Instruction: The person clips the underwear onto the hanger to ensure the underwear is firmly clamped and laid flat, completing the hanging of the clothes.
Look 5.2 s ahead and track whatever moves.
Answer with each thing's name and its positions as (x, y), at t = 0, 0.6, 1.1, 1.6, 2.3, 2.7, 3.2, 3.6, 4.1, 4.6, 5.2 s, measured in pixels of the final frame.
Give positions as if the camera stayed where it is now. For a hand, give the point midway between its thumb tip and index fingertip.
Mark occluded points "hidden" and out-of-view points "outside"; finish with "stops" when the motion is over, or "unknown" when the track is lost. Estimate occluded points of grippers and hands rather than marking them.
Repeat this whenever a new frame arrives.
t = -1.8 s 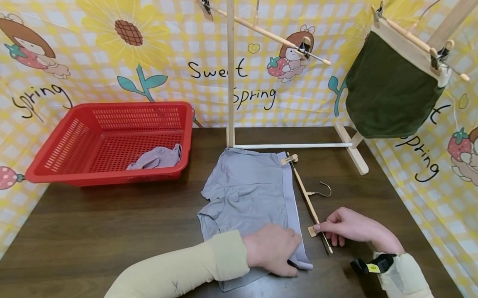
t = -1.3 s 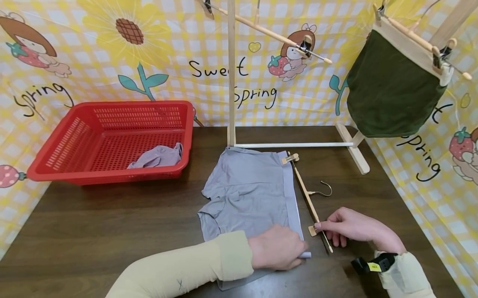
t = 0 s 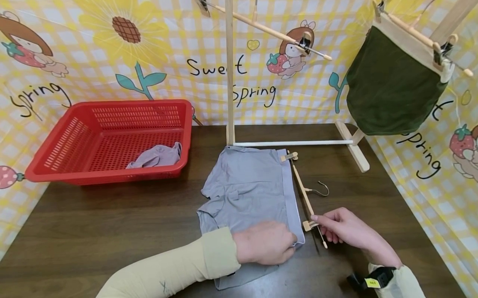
gray boxer briefs: (249, 204) (250, 205) (252, 204) (253, 203) (252, 203) (253, 203) (254, 203) (255, 203) (256, 203) (260, 213) (256, 207)
wooden clip hanger: (306, 197) (307, 196) (305, 195) (306, 194) (303, 194) (302, 193) (301, 192) (303, 192) (300, 188) (297, 190) (296, 188)
left hand: (281, 248) (286, 243) (286, 239) (287, 237) (290, 232) (290, 231) (294, 244) (296, 242) (296, 242) (276, 181) (220, 84)
right hand: (310, 225) (314, 220) (311, 219) (311, 217) (307, 218) (304, 218) (305, 208) (293, 199) (289, 181) stops

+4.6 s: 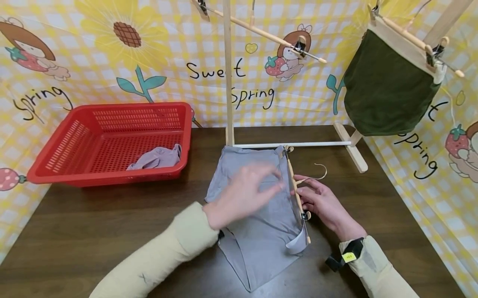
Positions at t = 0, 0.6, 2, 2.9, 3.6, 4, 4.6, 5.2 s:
gray boxer briefs: (259, 214) (255, 208) (298, 163) (324, 102) (332, 79) (325, 88) (328, 85) (328, 85)
wooden clip hanger: (296, 190) (295, 188) (318, 129) (348, 60) (354, 27) (344, 33) (343, 29) (343, 29)
left hand: (275, 182) (219, 87) (223, 86) stops
right hand: (287, 183) (285, 181) (310, 123) (342, 56) (342, 19) (332, 29) (351, 21) outside

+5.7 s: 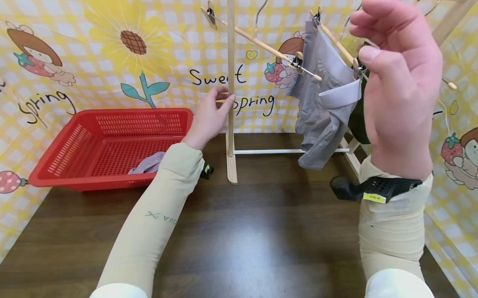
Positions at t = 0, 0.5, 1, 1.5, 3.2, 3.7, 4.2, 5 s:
lilac underwear: (150, 164) (150, 164) (150, 164) (150, 164) (150, 164) (163, 159) (162, 153) (158, 133)
left hand: (224, 93) (187, 90) (170, 114) (159, 129) (148, 131) (153, 153) unknown

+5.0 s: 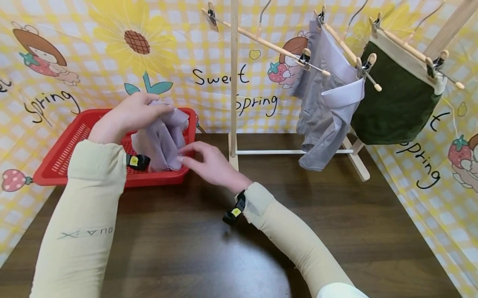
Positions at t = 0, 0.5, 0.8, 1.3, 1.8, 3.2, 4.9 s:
lilac underwear: (163, 137) (197, 134) (211, 145) (256, 163) (261, 145) (245, 181) (251, 179)
left hand: (164, 112) (185, 113) (201, 117) (232, 157) (247, 171) (193, 125) (210, 158)
right hand: (173, 155) (203, 125) (220, 123) (247, 111) (261, 109) (291, 145) (282, 154)

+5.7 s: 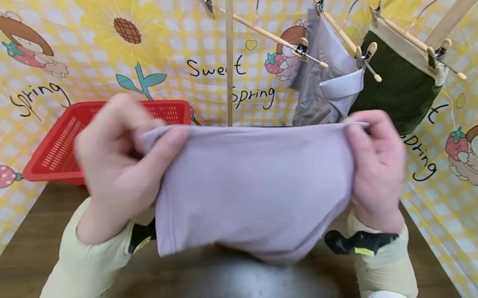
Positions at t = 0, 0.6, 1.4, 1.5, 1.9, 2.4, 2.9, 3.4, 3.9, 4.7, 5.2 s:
lilac underwear: (252, 189) (244, 226) (246, 220) (246, 218) (247, 219) stops
left hand: (174, 131) (208, 165) (221, 176) (219, 176) (221, 176) (218, 215) (226, 234) (212, 288) (230, 235) (223, 200) (219, 185)
right hand: (317, 127) (263, 162) (248, 173) (251, 171) (252, 173) (259, 203) (264, 218) (277, 263) (263, 221) (265, 192) (265, 177)

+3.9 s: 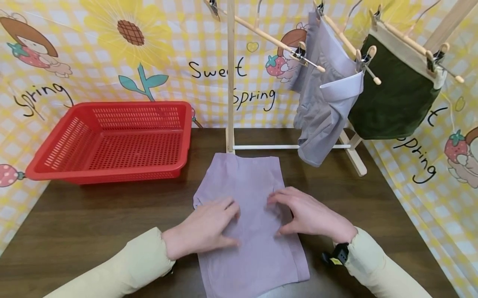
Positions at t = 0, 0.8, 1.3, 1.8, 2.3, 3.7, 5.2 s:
wooden clip hanger: (262, 34) (262, 34) (262, 34) (262, 34) (262, 34) (262, 34) (277, 19)
left hand: (230, 236) (224, 201) (219, 185) (225, 133) (226, 79) stops
right hand: (263, 222) (265, 193) (266, 178) (260, 171) (254, 166) outside (268, 14)

